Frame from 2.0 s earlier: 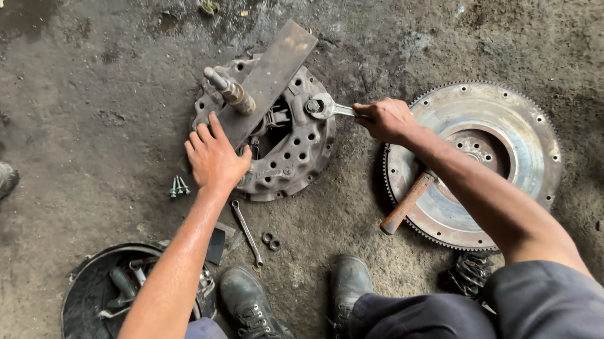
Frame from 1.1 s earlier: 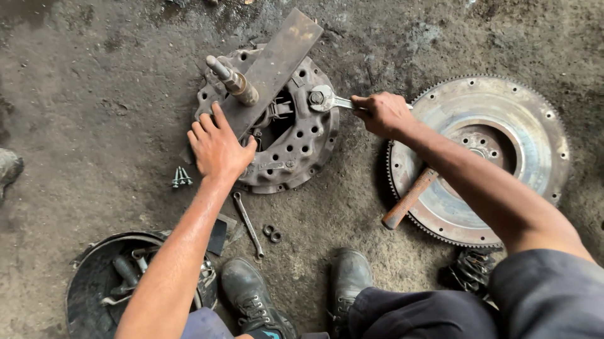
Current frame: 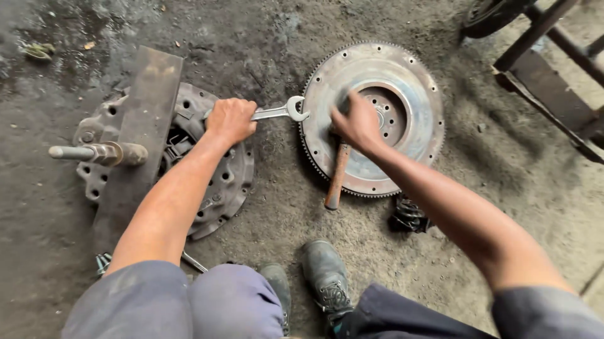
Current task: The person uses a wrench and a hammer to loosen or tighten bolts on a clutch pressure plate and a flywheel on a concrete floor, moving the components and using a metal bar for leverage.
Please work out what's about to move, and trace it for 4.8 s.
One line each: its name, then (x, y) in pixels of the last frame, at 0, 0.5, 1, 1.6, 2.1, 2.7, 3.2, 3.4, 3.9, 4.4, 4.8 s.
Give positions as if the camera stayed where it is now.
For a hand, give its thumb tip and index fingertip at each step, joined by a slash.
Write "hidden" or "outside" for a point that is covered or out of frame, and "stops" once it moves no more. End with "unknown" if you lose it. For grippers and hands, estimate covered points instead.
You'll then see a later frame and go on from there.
large silver open-end wrench: (258, 114) (260, 121) (263, 120) (265, 123) (267, 123) (264, 115) (261, 110) (258, 108) (243, 94) (237, 87) (308, 99)
wooden-handled hammer: (341, 165) (349, 165) (313, 172) (317, 166) (341, 152) (345, 161) (299, 145) (373, 141) (306, 128) (355, 146) (345, 178)
left hand: (252, 121)/(249, 115) (253, 123)/(245, 121) (256, 124)/(252, 120) (258, 125)/(256, 124) (258, 125)/(257, 122) (257, 117)/(256, 115) (255, 110)/(251, 108) (253, 111)/(248, 111) (248, 96)/(237, 98) (248, 87)/(235, 90) (310, 100)/(309, 96)
right hand: (332, 109)/(344, 102) (341, 165)/(355, 171) (302, 164)/(299, 172) (296, 164)/(300, 170) (318, 149)/(318, 153) (319, 162)/(317, 169) (278, 151)/(285, 152) (343, 136)/(345, 140) (294, 145)/(300, 144) (352, 157)/(369, 150) (327, 113)/(299, 73)

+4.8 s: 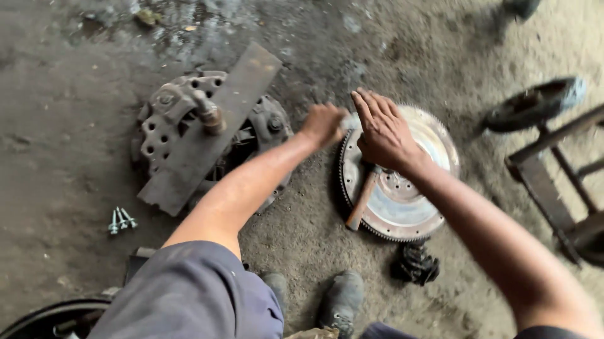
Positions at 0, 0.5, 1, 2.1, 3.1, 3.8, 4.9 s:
large silver open-end wrench: (340, 123) (316, 139) (278, 169) (276, 168) (297, 152) (270, 163) (280, 157)
left hand: (341, 125)/(341, 121) (293, 120)/(301, 112) (200, 161)/(188, 152) (205, 146)/(150, 132) (205, 143)/(147, 129) (204, 141)/(144, 127) (198, 142)/(139, 120)
right hand: (364, 136)/(362, 93) (311, 139)/(310, 148) (270, 160)/(268, 170) (268, 152)/(267, 162) (286, 140)/(284, 147) (264, 147)/(257, 156) (267, 139)/(267, 153)

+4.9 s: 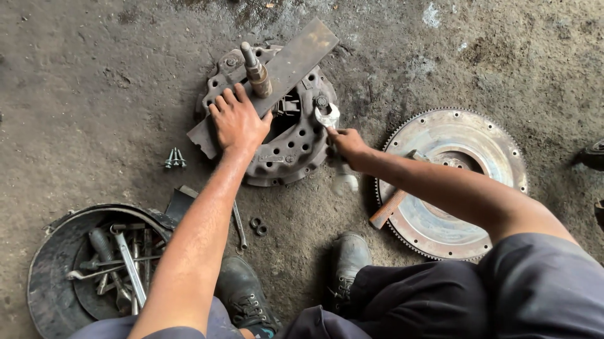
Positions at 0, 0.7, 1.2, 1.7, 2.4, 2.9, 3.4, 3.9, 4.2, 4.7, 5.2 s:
large silver open-end wrench: (337, 148) (307, 148) (359, 59) (354, 143) (369, 122) (370, 104) (321, 155) (309, 147) (368, 91) (389, 103) (382, 135)
dark hex bolt: (322, 102) (322, 104) (323, 99) (323, 106) (322, 103) (322, 104) (324, 104) (324, 107) (323, 109) (317, 90) (324, 96)
left hand: (271, 114)/(233, 85) (273, 112)/(234, 86) (273, 114)/(235, 87) (275, 114)/(236, 89) (273, 114)/(234, 88) (274, 115)/(235, 89) (276, 115)/(236, 85) (275, 118)/(236, 90) (273, 117)/(236, 92) (295, 112)/(287, 89) (324, 106)/(326, 103)
right hand: (329, 128)/(326, 143) (313, 126)/(306, 138) (332, 86)/(356, 77) (340, 128)/(341, 139) (342, 117)/(353, 129) (343, 105)/(356, 114) (324, 134)/(315, 143) (314, 123)/(306, 133) (345, 104)/(361, 98) (371, 87)/(379, 103) (368, 114)/(368, 131)

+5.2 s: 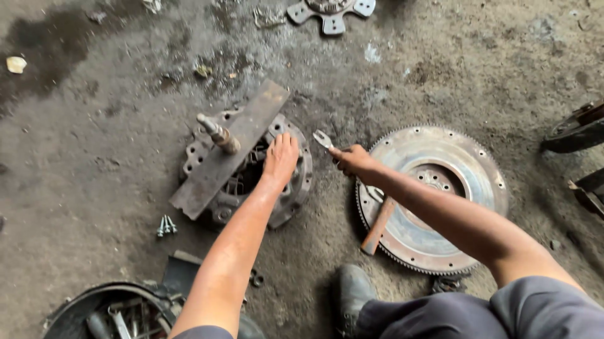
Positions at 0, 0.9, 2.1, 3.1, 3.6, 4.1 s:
large silver open-end wrench: (347, 165) (345, 173) (342, 172) (341, 177) (340, 177) (337, 194)
dark hex bolt: (286, 140) (279, 137) (281, 133) (283, 129) (291, 122) hidden
left hand: (289, 149)/(290, 146) (284, 142)/(282, 140) (284, 146)/(287, 142) (284, 138)/(285, 132) (292, 130)/(296, 123) (303, 144)/(294, 144)
right hand: (329, 149)/(335, 163) (328, 155)/(333, 170) (326, 158)/(331, 171) (325, 161)/(330, 174) (324, 163)/(328, 175) (327, 180)/(327, 190)

